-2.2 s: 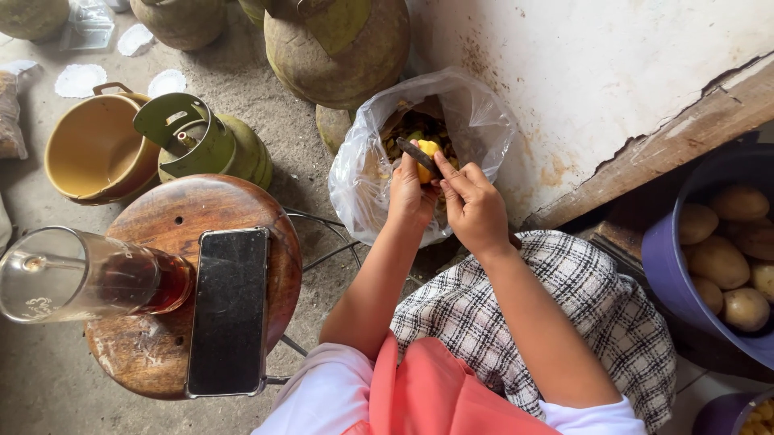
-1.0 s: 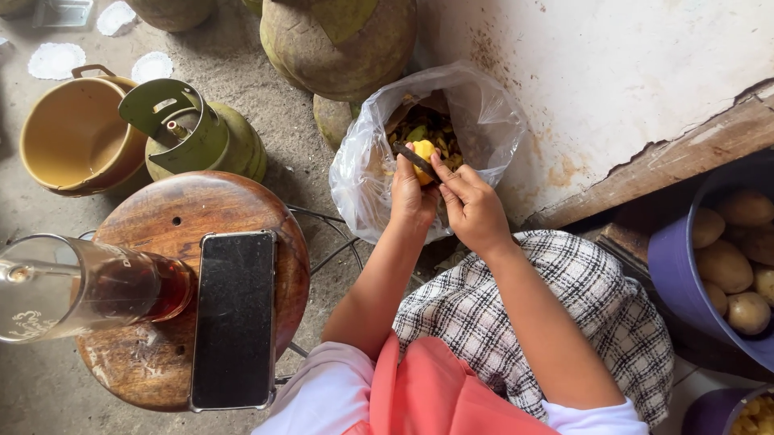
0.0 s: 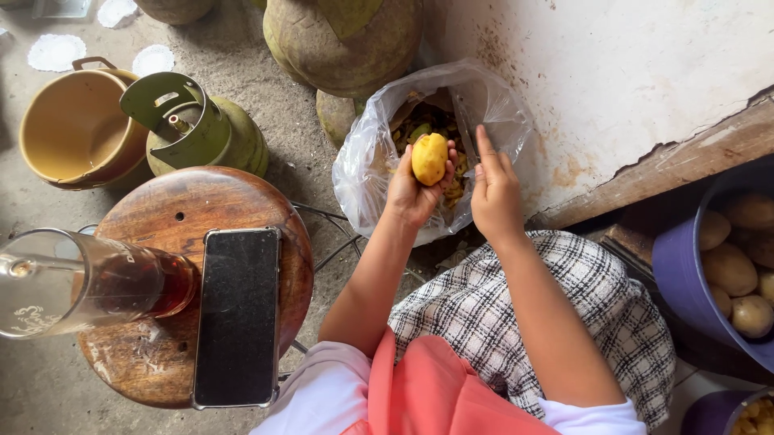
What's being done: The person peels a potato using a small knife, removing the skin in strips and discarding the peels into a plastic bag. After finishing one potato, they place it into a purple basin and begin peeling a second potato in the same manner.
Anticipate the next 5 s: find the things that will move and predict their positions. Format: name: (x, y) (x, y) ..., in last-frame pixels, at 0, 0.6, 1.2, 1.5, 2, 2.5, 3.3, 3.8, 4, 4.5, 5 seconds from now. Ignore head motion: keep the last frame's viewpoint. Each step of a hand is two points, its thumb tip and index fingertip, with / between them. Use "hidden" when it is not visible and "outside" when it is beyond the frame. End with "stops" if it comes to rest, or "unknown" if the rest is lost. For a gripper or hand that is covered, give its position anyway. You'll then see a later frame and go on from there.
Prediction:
small knife with dark blade and brown handle: (476, 151) (467, 155) (464, 165) (448, 187) (446, 194) (445, 195) (455, 180) (461, 157) (457, 163) stops
left hand: (406, 139)/(442, 136) (404, 138)/(434, 137) (403, 129)/(437, 141) (406, 143)/(430, 131) (408, 139)/(434, 143) (408, 140)/(434, 145) (392, 136)/(436, 125) (404, 138)/(411, 135) (412, 141)/(433, 136) (423, 142)/(437, 138) (424, 146)/(441, 140)
right hand: (478, 167)/(481, 128) (474, 170)/(467, 166) (468, 172)/(462, 152) (449, 190)/(449, 148) (439, 198)/(436, 158) (438, 199)/(435, 163) (457, 181)/(457, 153) (469, 174)/(467, 145) (462, 172)/(460, 138) (466, 176)/(465, 139) (463, 182)/(461, 139)

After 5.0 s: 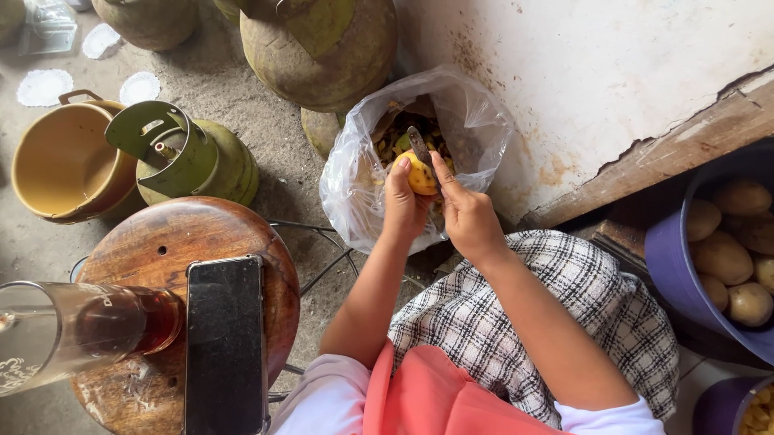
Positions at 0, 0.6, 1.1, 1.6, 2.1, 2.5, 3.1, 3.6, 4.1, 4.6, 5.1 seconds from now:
peeled yellow potato: (418, 172) (405, 163) (397, 169) (396, 167) (397, 169) (392, 162) (367, 154) (371, 157) (374, 158) (371, 153) (393, 162)
small knife with dark blade and brown handle: (433, 172) (432, 165) (469, 151) (462, 153) (442, 164) (433, 176) (419, 187) (419, 191) (421, 192) (422, 201) (441, 180)
left hand: (403, 160)/(421, 151) (411, 150)/(402, 143) (373, 151)/(397, 151) (352, 151)/(403, 145) (351, 155)/(414, 153) (364, 149)/(385, 137) (358, 151)/(353, 131) (365, 149)/(362, 135) (366, 150)/(363, 137) (363, 150)/(360, 134) (367, 148)/(384, 140)
right hand: (444, 193)/(436, 151) (438, 178)/(433, 144) (454, 153)/(460, 168) (454, 165)/(466, 144) (447, 175)/(447, 146) (442, 190)/(432, 163) (435, 206)/(418, 168) (436, 209)/(417, 172) (437, 211)/(418, 176) (431, 206)/(413, 184) (446, 181)/(429, 163)

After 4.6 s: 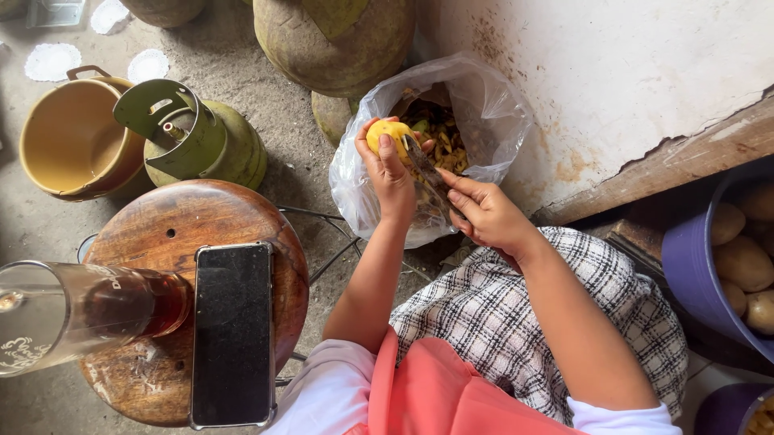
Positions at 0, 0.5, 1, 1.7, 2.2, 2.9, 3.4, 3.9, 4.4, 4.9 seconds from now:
peeled yellow potato: (391, 139) (412, 150) (395, 144) (388, 145) (392, 145) (391, 143) (397, 144) (411, 159) (386, 139) (388, 132)
small knife with dark blade and brown handle: (440, 191) (461, 171) (444, 175) (434, 182) (436, 187) (437, 188) (449, 179) (460, 169) (436, 170) (439, 180)
left hand: (383, 136)/(379, 119) (386, 134)/(403, 126) (374, 132)/(381, 119) (378, 137)/(372, 121) (383, 137)/(381, 120) (382, 134)/(384, 117) (376, 134)/(385, 121) (394, 143)/(405, 135) (346, 122)/(391, 113) (359, 109)/(387, 97)
right hand: (450, 197)/(432, 173) (467, 171)/(450, 152) (452, 191)/(444, 159) (452, 200)/(437, 164) (450, 202)/(436, 171) (450, 200)/(433, 180) (456, 181)/(432, 169) (465, 176)/(458, 158) (451, 189)/(434, 156) (451, 185)/(432, 158)

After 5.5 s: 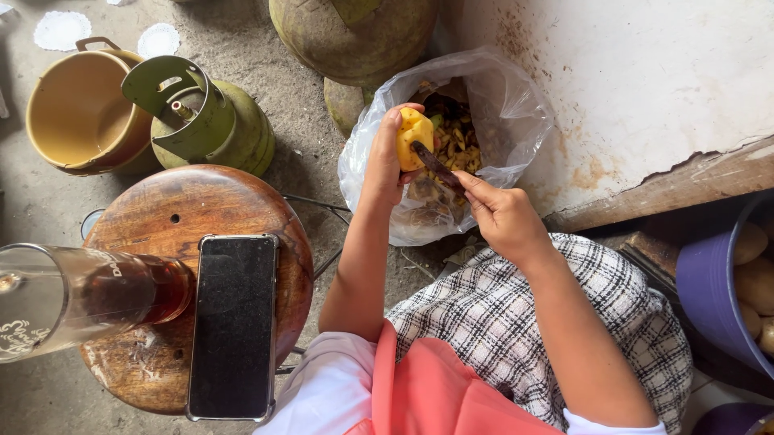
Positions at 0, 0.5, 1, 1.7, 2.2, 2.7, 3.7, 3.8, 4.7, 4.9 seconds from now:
peeled yellow potato: (412, 137) (416, 132) (409, 127) (452, 165) (445, 166) (432, 150) (433, 152) (432, 152) (427, 154) (436, 156)
small knife with dark blade and brown handle: (455, 184) (455, 186) (459, 189) (485, 164) (503, 152) (449, 184) (512, 149) (522, 148) (449, 175) (451, 175)
left hand: (393, 110)/(420, 108) (392, 111)/(411, 96) (388, 118)/(394, 99) (444, 143)/(460, 139) (432, 140)/(452, 139) (411, 132)/(436, 124) (399, 125)/(440, 124) (398, 125)/(437, 124) (403, 133)/(437, 140) (411, 137)/(445, 143)
right hand: (469, 198)/(456, 170) (463, 195)/(449, 175) (468, 186)/(440, 180) (459, 179)/(469, 166) (483, 161)/(486, 153) (448, 191)/(445, 154) (493, 152)/(500, 129) (496, 147)/(500, 142) (454, 181)/(453, 169) (455, 180)/(455, 168)

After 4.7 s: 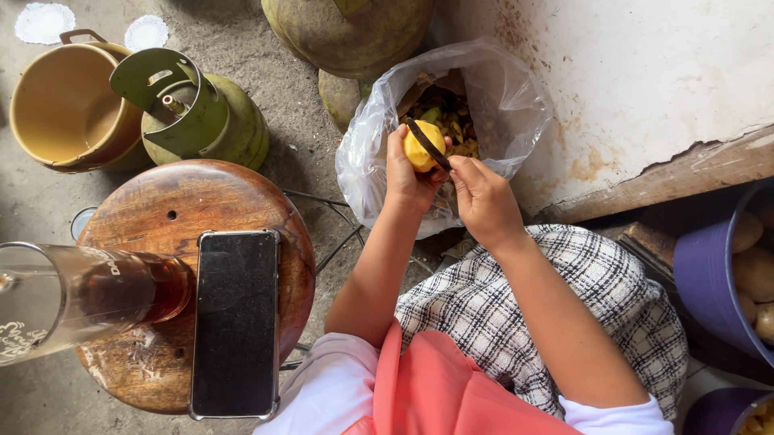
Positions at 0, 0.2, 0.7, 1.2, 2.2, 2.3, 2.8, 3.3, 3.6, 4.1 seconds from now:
small knife with dark blade and brown handle: (446, 166) (448, 165) (450, 170) (449, 176) (466, 147) (470, 138) (470, 143) (440, 173) (441, 173) (448, 171)
left hand: (398, 124)/(433, 131) (407, 128)/(441, 134) (399, 123)/(429, 123) (402, 124)/(431, 122) (390, 131)/(418, 129) (389, 131)/(418, 129) (393, 124)/(420, 112) (391, 124)/(412, 111) (390, 124)/(412, 111) (399, 127)/(421, 113)
right hand: (451, 172)/(449, 160) (452, 171)/(452, 159) (455, 174)/(448, 152) (446, 181)/(444, 145) (466, 156)/(464, 129) (473, 147)/(474, 118) (472, 148)/(482, 113) (440, 180)/(436, 139) (440, 181)/(436, 142) (444, 178)/(446, 152)

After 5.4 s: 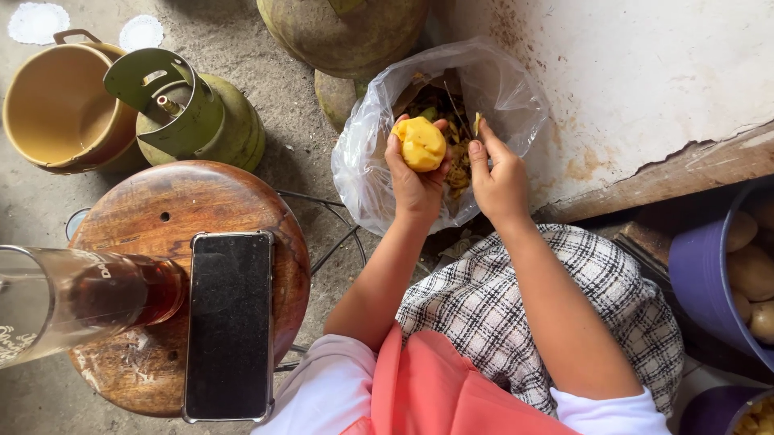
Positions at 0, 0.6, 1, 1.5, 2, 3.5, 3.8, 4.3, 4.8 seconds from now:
peeled yellow potato: (421, 144) (433, 147) (441, 145) (440, 152) (443, 157) (431, 158) (435, 156) stops
small knife with dark blade and brown handle: (470, 139) (499, 143) (478, 161) (464, 181) (455, 169) (463, 160) stops
left hand: (390, 136)/(409, 117) (403, 134)/(425, 112) (418, 136)/(427, 113) (420, 133)/(437, 130) (423, 136)/(439, 142) (425, 153)/(431, 131) (434, 153)/(435, 132) (444, 154)/(443, 135) (448, 154)/(446, 135)
right hand: (469, 139)/(479, 114) (478, 139)/(485, 131) (481, 161)/(468, 143) (461, 185)/(457, 149) (458, 173)/(450, 149) (468, 169)/(459, 138) (470, 170)/(465, 133) (472, 172)/(471, 130) (475, 168)/(468, 135)

